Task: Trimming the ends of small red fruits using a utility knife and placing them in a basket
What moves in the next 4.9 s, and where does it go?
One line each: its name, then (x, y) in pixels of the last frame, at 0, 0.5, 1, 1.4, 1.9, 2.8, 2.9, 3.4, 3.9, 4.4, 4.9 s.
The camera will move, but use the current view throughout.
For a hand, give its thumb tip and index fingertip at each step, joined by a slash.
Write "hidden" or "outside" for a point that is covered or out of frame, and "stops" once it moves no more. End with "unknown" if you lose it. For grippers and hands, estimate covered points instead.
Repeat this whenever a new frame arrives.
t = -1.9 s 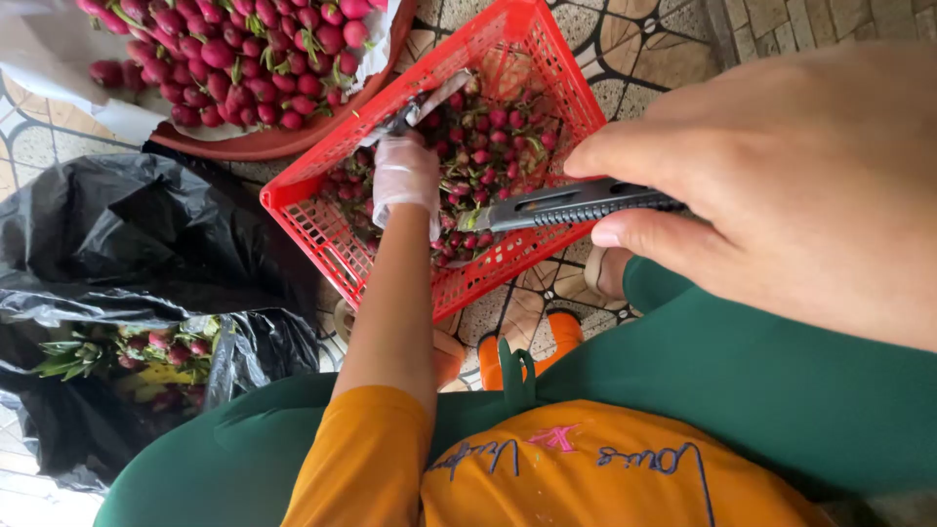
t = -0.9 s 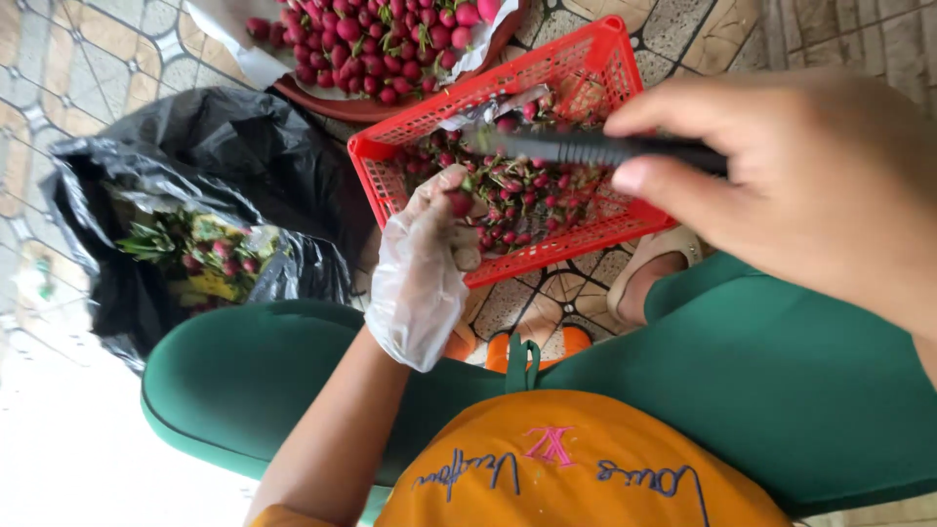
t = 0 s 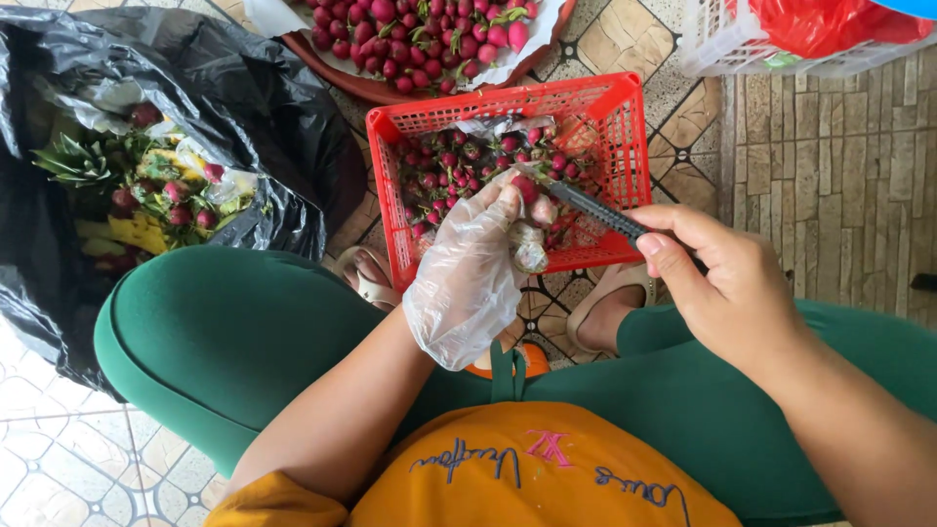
left hand: (513, 186)/(540, 177) (532, 191)/(532, 151) (532, 188)/(532, 158) (531, 189)/(532, 152) (541, 196)/(535, 150) (537, 195)/(526, 143) (538, 197)/(523, 145) (542, 200)/(525, 144) (530, 194)/(523, 146) (526, 185)/(526, 147) (526, 188)/(522, 138)
right hand: (651, 243)/(634, 218) (656, 245)/(640, 216) (663, 244)/(647, 219) (671, 244)/(657, 217) (670, 241)/(655, 216) (661, 249)/(642, 223) (659, 254)/(645, 229) (666, 247)/(649, 220) (663, 250)/(644, 221) (654, 254)/(638, 221) (653, 255)/(637, 224)

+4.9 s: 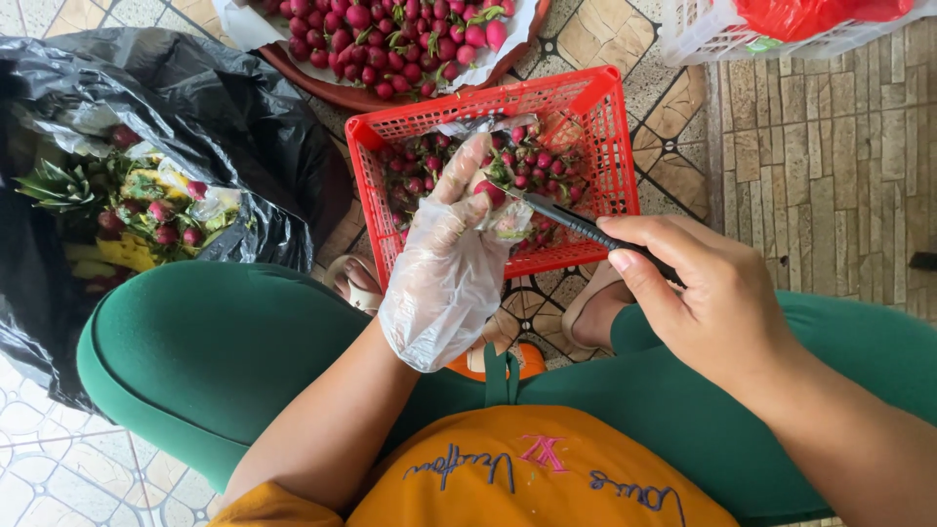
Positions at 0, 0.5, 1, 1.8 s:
black utility knife: (593, 231) (594, 232) (583, 234) (736, 167)
small red radish: (489, 193) (486, 193) (462, 190) outside
left hand: (493, 196)/(489, 144) (476, 197)/(495, 145) (448, 198)/(469, 133) outside
right hand: (623, 258)/(607, 227) (624, 256)/(607, 229) (630, 263)/(609, 232) (775, 215)/(773, 157)

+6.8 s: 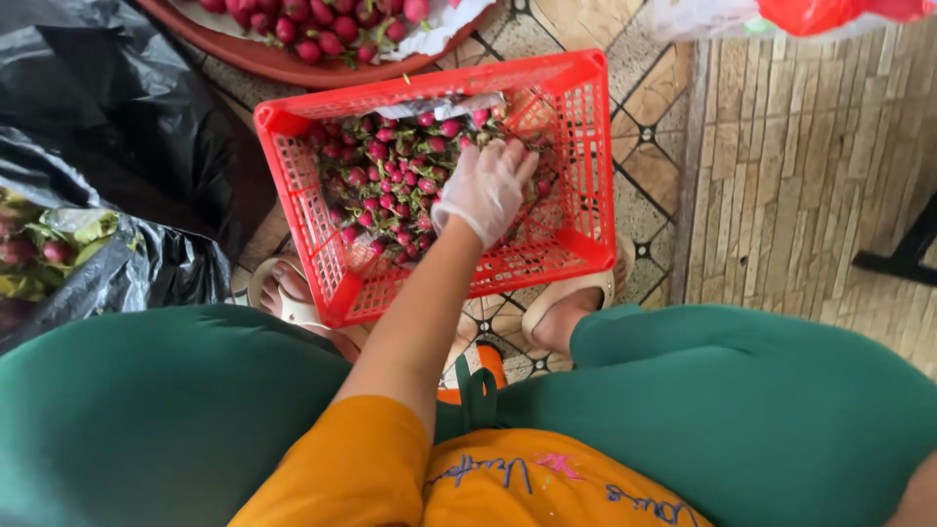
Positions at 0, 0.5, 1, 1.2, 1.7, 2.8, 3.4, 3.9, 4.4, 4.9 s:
black utility knife: hidden hidden (936, 130) outside outside (700, 383) (703, 427) (662, 433) (672, 434) (684, 424)
small red radish with green stem: hidden hidden hidden hidden hidden (492, 332) (476, 307) (464, 325) (478, 352) (475, 342)
left hand: (509, 184)/(536, 159) (500, 167)/(506, 148) (442, 147)/(444, 146) (434, 168)/(441, 151) (443, 206)/(448, 152) (518, 370)/(480, 292) (491, 338)/(470, 246) (472, 347)/(461, 279) (470, 377)/(474, 298) (487, 366)/(475, 292)

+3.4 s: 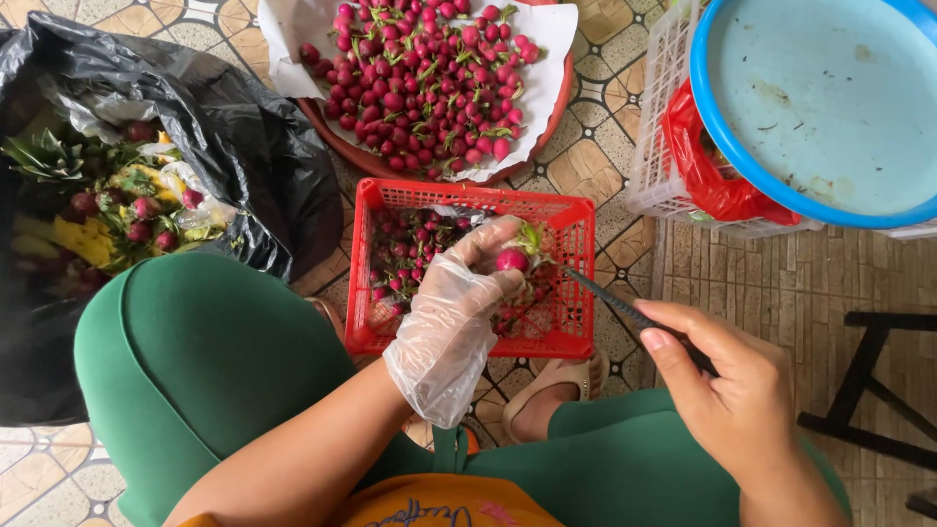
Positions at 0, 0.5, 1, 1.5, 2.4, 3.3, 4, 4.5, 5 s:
black utility knife: (637, 318) (614, 305) (618, 302) (624, 295) (627, 299) (630, 300) (637, 295) (622, 306) (619, 303)
left hand: (518, 277)/(514, 226) (507, 274)/(512, 228) (508, 276)/(519, 234) (518, 275)/(519, 233) (520, 282)/(509, 225) (511, 266)/(508, 231) (514, 273)/(508, 236) (501, 254)/(509, 237) (505, 272)/(515, 238)
right hand: (655, 335)/(644, 310) (641, 330)/(632, 304) (641, 325)/(632, 304) (650, 321)/(644, 300) (652, 321)/(641, 299) (654, 322)/(645, 300) (657, 313)/(649, 293) (647, 326)/(638, 301) (645, 320)/(633, 300)

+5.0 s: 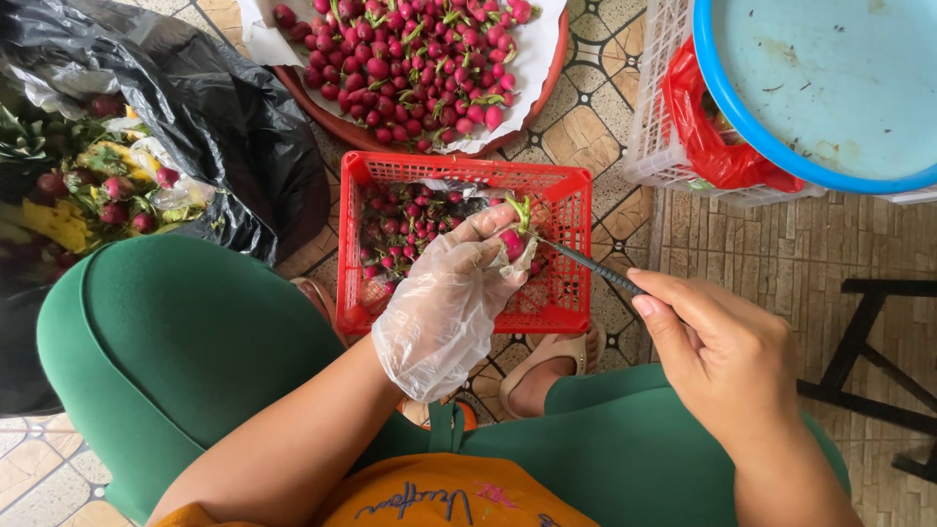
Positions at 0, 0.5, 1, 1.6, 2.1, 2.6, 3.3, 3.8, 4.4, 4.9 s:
black utility knife: (621, 283) (628, 280) (616, 286) (604, 293) (587, 292) (584, 291) (578, 289) (583, 275) (602, 266) (638, 278)
small red radish with green stem: (511, 243) (512, 248) (512, 250) (502, 260) (503, 260) (507, 257) (489, 245) (488, 244) (489, 249) (489, 237)
left hand: (499, 252)/(510, 214) (495, 238)/(511, 222) (497, 238)/(525, 229) (490, 228)/(548, 224) (491, 243)/(537, 219) (492, 242)/(505, 275) (465, 231)/(518, 202) (482, 233)/(515, 198) (475, 233)/(509, 199) (511, 251)/(472, 192)
right hand: (648, 301)/(636, 280) (657, 301)/(647, 278) (644, 309)/(632, 286) (627, 315)/(613, 292) (605, 319)/(602, 292) (602, 314)/(598, 287) (601, 317)/(593, 289) (603, 307)/(602, 280) (625, 304)/(623, 275) (656, 307)/(655, 281)

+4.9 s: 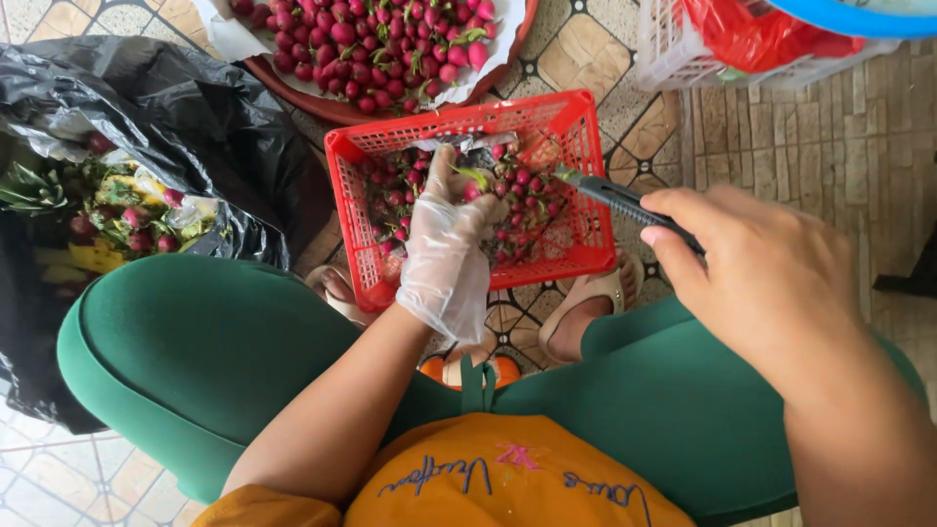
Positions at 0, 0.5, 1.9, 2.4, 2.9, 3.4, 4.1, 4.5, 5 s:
black utility knife: (634, 206) (665, 214) (697, 205) (694, 203) (697, 174) (702, 165) (694, 191) (639, 217) (565, 232)
small red radish: hidden hidden hidden hidden hidden hidden (530, 229) (486, 229) (466, 220)
left hand: (496, 202)/(447, 146) outside/(322, 3) (492, 245)/(489, 259) (472, 218)/(504, 193) (524, 222)/(528, 181) (509, 216)/(503, 216) (523, 230)/(539, 215) (507, 246)/(510, 206) (471, 231)/(470, 226)
right hand: (658, 236)/(655, 206) (691, 245)/(686, 212) (711, 227)/(705, 189) (702, 219)/(694, 181) (710, 190)/(707, 160) (723, 182)/(715, 162) (712, 219)/(710, 178) (663, 250)/(656, 212) (592, 264)/(589, 226)

